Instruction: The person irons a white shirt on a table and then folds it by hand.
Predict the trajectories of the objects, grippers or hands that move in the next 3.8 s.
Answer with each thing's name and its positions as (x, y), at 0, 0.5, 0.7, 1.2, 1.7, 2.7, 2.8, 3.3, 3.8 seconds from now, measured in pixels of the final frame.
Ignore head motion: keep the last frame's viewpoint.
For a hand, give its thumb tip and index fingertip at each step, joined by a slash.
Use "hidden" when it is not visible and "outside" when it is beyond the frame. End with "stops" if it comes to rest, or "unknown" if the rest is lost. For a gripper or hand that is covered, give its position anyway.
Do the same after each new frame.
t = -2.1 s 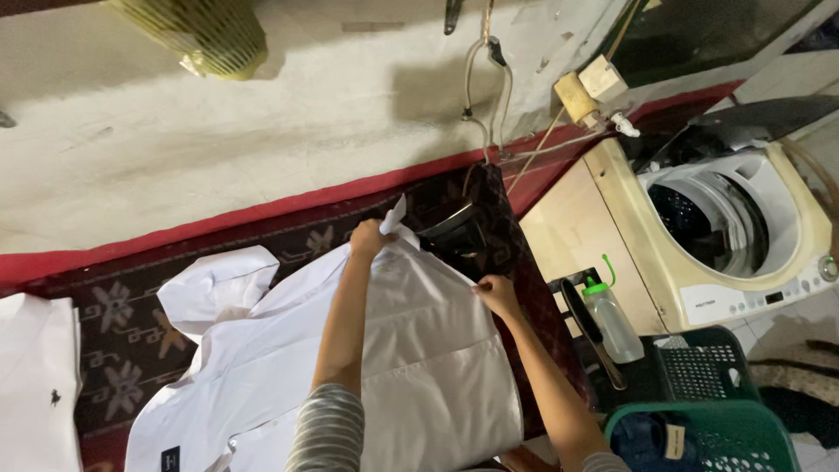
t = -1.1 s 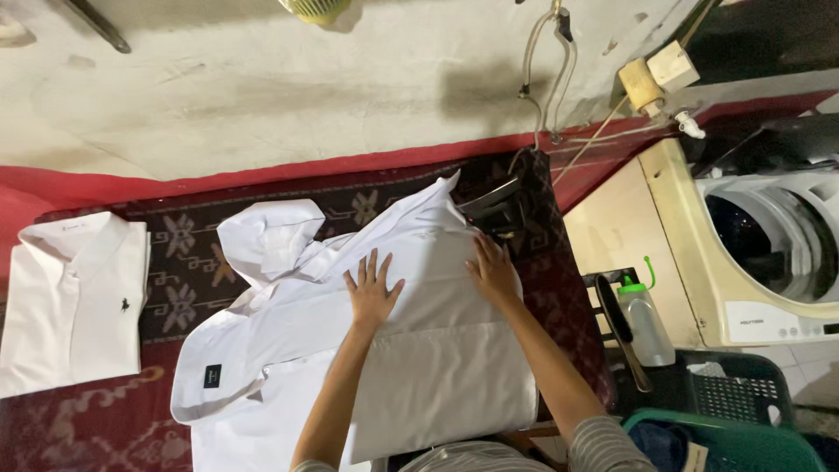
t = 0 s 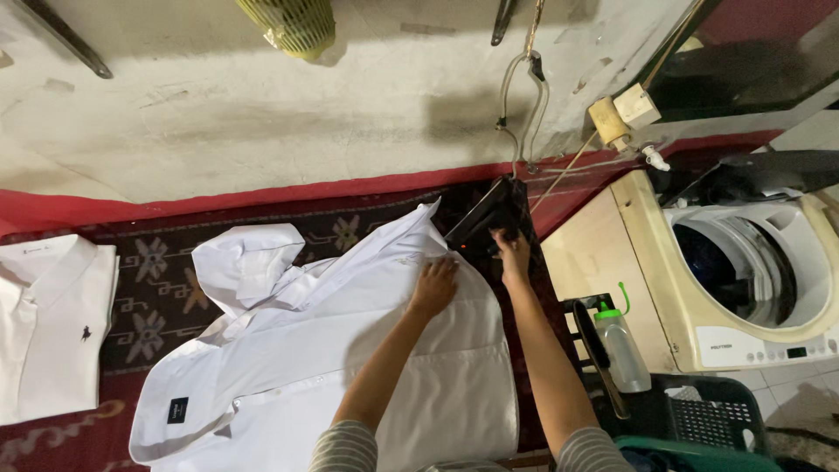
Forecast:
black corded clothes iron: (489, 220) (531, 264) (520, 297) (453, 301) (412, 273) (435, 292) (435, 299) (443, 280) (444, 279)
left hand: (457, 284)/(456, 261) (448, 245)/(456, 234) (461, 242)/(459, 239) (437, 230)/(438, 225) (437, 329)/(436, 325) (313, 329)/(308, 310) stops
right hand: (498, 230)/(499, 226) (540, 260)/(550, 256) (520, 288)/(538, 284) (435, 296)/(456, 292) (396, 264)/(418, 257) (423, 294)/(439, 275) (426, 304)/(443, 286) (426, 275)/(449, 260) (428, 271)/(453, 262)

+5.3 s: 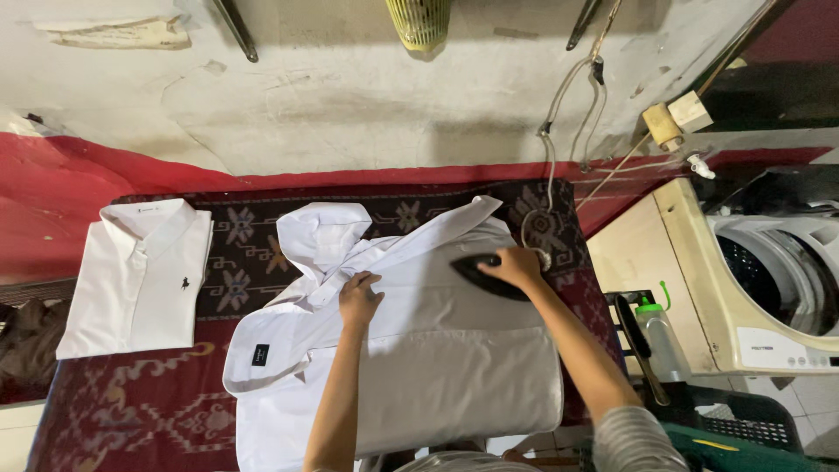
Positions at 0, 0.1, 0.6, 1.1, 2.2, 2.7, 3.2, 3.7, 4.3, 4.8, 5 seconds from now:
black corded clothes iron: (494, 274) (488, 288) (482, 253) (474, 283) (460, 270) (453, 257) (445, 258) (443, 259) (453, 305) (459, 318) (468, 306)
left hand: (381, 297)/(377, 279) (381, 295)/(377, 277) (384, 299)/(377, 283) (382, 297)/(387, 268) (388, 281)/(391, 269) (377, 259)/(379, 245) (372, 280)/(374, 267) (364, 295)/(366, 275) (361, 287)/(365, 276) stops
right hand: (479, 267)/(500, 261) (478, 291)/(494, 279) (467, 243)/(486, 237) (465, 288)/(485, 273) (449, 271)/(466, 259) (439, 253)/(463, 247) (428, 251)/(450, 244) (429, 256)/(452, 247) (442, 308)/(463, 294) (450, 326)/(468, 310) (457, 308)/(479, 295)

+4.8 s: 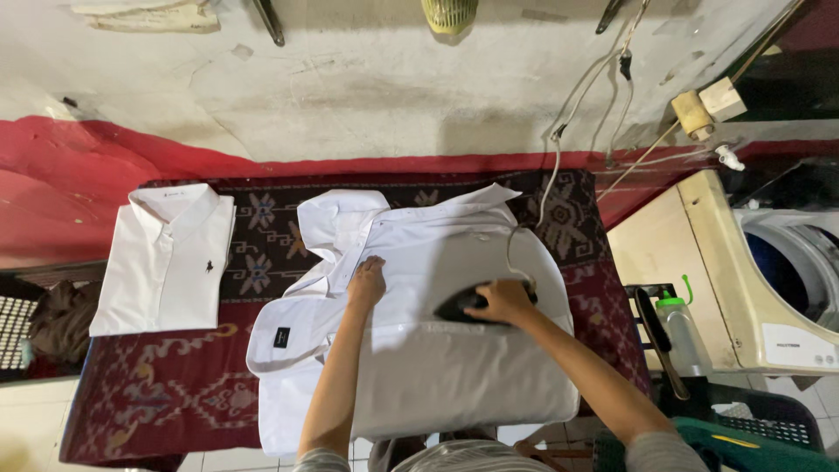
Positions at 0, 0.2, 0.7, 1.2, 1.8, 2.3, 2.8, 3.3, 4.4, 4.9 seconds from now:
black corded clothes iron: (477, 305) (486, 295) (473, 301) (466, 267) (448, 276) (451, 275) (442, 287) (435, 292) (420, 253) (409, 254)
left hand: (377, 269)/(384, 258) (377, 269)/(384, 259) (376, 269)/(382, 258) (379, 281)/(382, 257) (368, 279)/(377, 262) (363, 293)/(374, 276) (359, 282)/(365, 274) (360, 276)/(364, 262) (347, 247)/(346, 235) (322, 256)/(312, 254)
right hand: (468, 313)/(485, 298) (475, 296)/(497, 283) (463, 310)/(480, 292) (450, 270)/(466, 257) (430, 271)/(451, 263) (433, 270)/(457, 264) (430, 292)/(452, 278) (422, 301)/(441, 283) (408, 257)/(425, 245) (393, 256)/(413, 245)

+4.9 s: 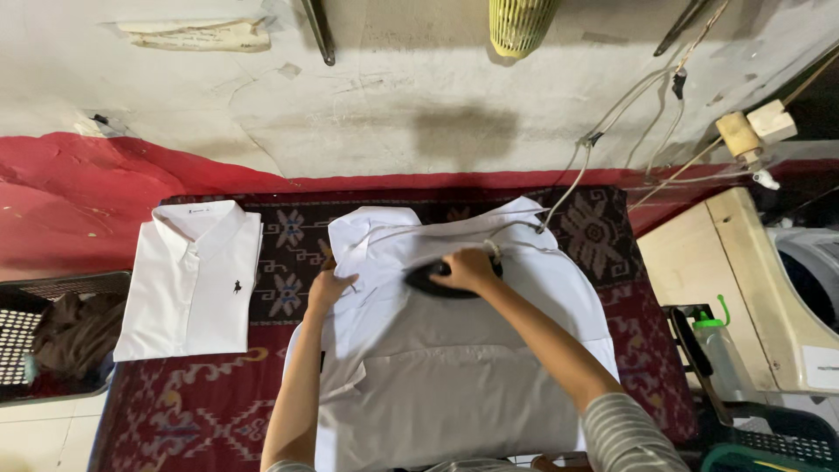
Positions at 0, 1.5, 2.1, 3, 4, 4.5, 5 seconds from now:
black corded clothes iron: (448, 277) (440, 314) (433, 327) (427, 328) (414, 282) stops
left hand: (358, 277)/(345, 274) (328, 289)/(315, 290) (324, 291)/(320, 297) (324, 290)/(322, 294) (322, 288)/(319, 291) (339, 293)/(306, 271) (327, 269)/(319, 261)
right hand: (433, 279)/(452, 268) (426, 324)/(445, 304) (421, 337)/(440, 319) (413, 336)/(435, 319) (399, 280)/(418, 266) stops

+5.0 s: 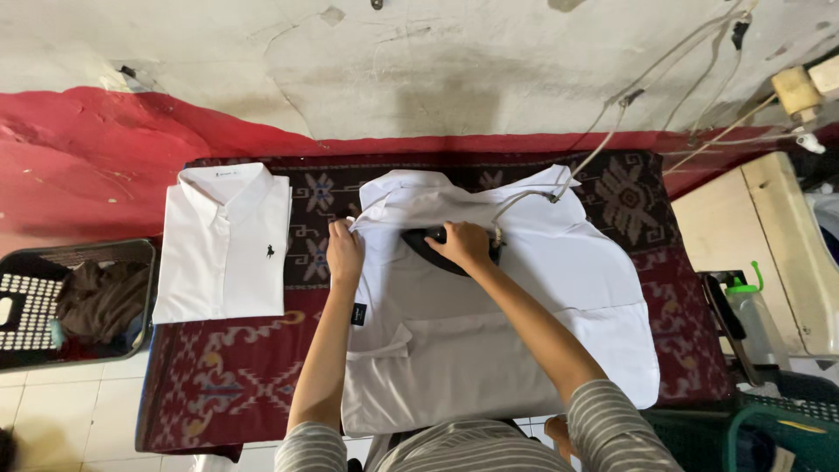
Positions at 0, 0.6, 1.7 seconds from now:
black corded clothes iron: (444, 248) (426, 246) (448, 262)
left hand: (357, 232)/(348, 224) (366, 256)/(341, 249) (348, 274)/(333, 276)
right hand: (427, 241)/(449, 233) (401, 242)/(421, 232) (436, 267)/(453, 250)

